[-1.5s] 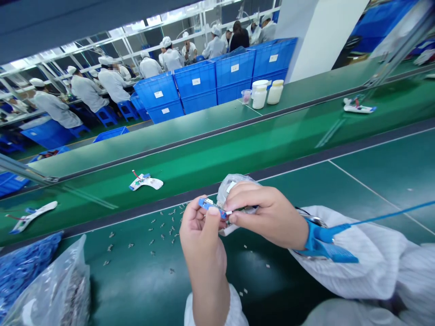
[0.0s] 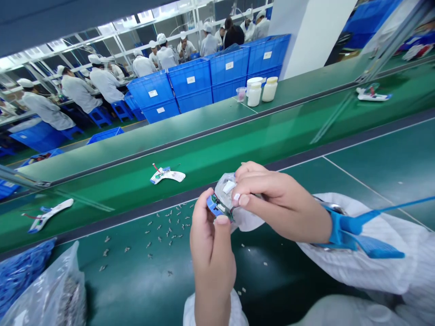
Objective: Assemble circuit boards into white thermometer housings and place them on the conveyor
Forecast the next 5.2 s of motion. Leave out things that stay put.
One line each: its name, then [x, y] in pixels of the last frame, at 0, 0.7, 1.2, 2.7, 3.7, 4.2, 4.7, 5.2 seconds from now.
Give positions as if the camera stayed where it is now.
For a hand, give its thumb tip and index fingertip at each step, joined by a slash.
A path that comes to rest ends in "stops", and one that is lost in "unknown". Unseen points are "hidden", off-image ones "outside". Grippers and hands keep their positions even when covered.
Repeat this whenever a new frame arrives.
white thermometer housing with circuit board: [238, 213] [251, 229] [254, 228] [391, 82] stops
white thermometer housing with circuit board: [168, 176] [168, 176] [168, 176] [210, 159] [287, 260] [253, 206] [243, 209] [251, 200]
left hand: [219, 208]/[213, 190] [235, 223]/[227, 195] [243, 224]/[233, 189] [240, 224]/[238, 207] [259, 235]/[260, 219] [225, 203]/[225, 203] [222, 201]/[222, 203] [245, 210]/[240, 196]
right hand: [236, 194]/[241, 212] [246, 209]/[264, 234] [251, 209]/[285, 220] [217, 165]/[218, 160] [286, 207]/[275, 223] [253, 179]/[236, 181] [243, 205]/[239, 215] [247, 181]/[241, 197]

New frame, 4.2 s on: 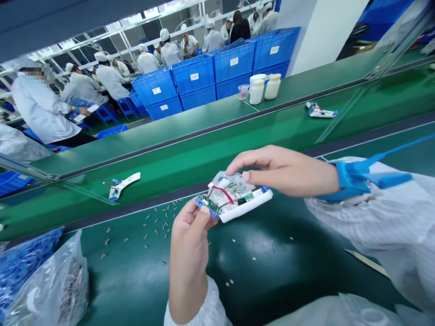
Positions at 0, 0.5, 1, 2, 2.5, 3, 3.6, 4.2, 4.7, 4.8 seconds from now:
white thermometer housing with circuit board: [237, 202] [226, 205] [233, 197] [248, 226] [253, 229] [254, 228] [253, 220] [261, 180] [298, 108] [298, 108]
white thermometer housing with circuit board: [124, 185] [124, 185] [124, 185] [124, 185] [124, 185] [124, 185] [124, 185] [124, 185] [124, 185] [193, 155]
left hand: [211, 199]/[213, 199] [210, 197]/[211, 199] [232, 206]/[229, 193] [238, 217]/[241, 197] [242, 219]/[244, 199] [242, 221]/[239, 191] [253, 229]/[236, 196] [248, 216]/[220, 186] [251, 223]/[250, 204] [249, 224]/[249, 205]
right hand: [239, 177]/[224, 179] [229, 202]/[225, 210] [233, 179]/[228, 193] [245, 208]/[274, 221] [247, 210]/[279, 217] [246, 211]/[281, 213] [247, 212]/[278, 220] [256, 153]/[262, 165] [205, 159]/[203, 155] [200, 162]/[199, 158]

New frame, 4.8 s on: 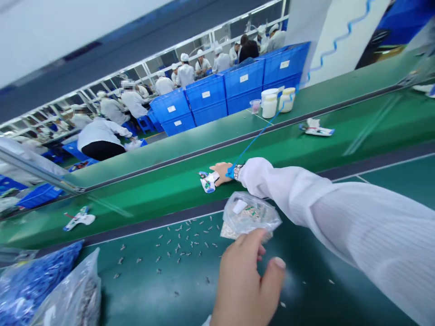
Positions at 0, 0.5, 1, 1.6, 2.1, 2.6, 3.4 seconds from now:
white thermometer housing with circuit board: [211, 179] [227, 176] hidden [269, 260] [273, 276] [275, 270] [270, 270]
left hand: [276, 259]/[273, 234] [235, 229]/[229, 215] [250, 238]/[234, 209] [245, 252]/[237, 226] [244, 246]/[236, 223] [246, 244]/[238, 224] [254, 249]/[251, 226]
right hand: [215, 178]/[214, 174] [228, 183]/[228, 182] [284, 244]/[263, 254] [261, 239]/[253, 235] [257, 236]/[251, 237] [256, 243]/[260, 250] [260, 238]/[274, 254]

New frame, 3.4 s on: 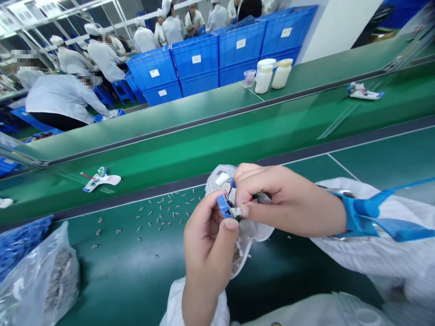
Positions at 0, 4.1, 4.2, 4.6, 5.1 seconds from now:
white thermometer housing with circuit board: [245, 231] [227, 219] [225, 219] [254, 167] [318, 107]
white thermometer housing with circuit board: [102, 180] [102, 180] [102, 180] [102, 180] [189, 157]
left hand: [231, 213]/[230, 192] [242, 218]/[218, 183] [241, 217]/[219, 183] [241, 213]/[220, 178] [247, 221]/[244, 196]

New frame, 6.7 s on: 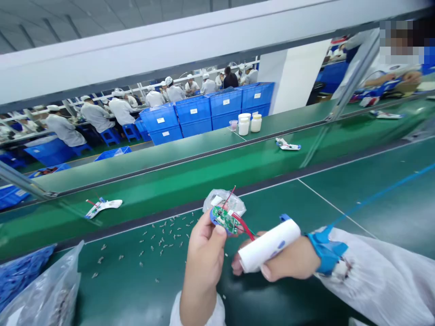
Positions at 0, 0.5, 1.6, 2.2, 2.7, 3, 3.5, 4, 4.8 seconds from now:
white thermometer housing with circuit board: [262, 244] [282, 266] [326, 297] outside outside outside outside outside outside
left hand: [222, 220]/[228, 206] [251, 227]/[246, 213] [304, 273]/[283, 239] outside/[304, 278] [323, 324]/[298, 270] outside/[300, 268] outside/[313, 278] outside/[314, 288] outside/[333, 287]
right hand: [260, 278]/[234, 271] [293, 230]/[274, 222] [342, 269]/[364, 303] [350, 311]/outside [340, 302]/outside [342, 308]/outside [348, 315]/outside [353, 322]/outside [357, 324]/outside

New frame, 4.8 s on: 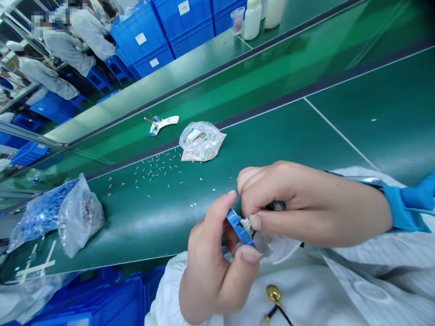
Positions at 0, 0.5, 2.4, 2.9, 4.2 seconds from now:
white thermometer housing with circuit board: [262, 240] [256, 238] [253, 239] [251, 238] [224, 209]
left hand: [253, 247]/[238, 193] [234, 236]/[216, 192] [249, 250]/[239, 194] [251, 233]/[237, 191] [220, 214]/[204, 185]
right hand: [249, 216]/[273, 237] [253, 212]/[276, 237] [262, 221]/[305, 252] [258, 218]/[286, 253] [235, 203]/[243, 226]

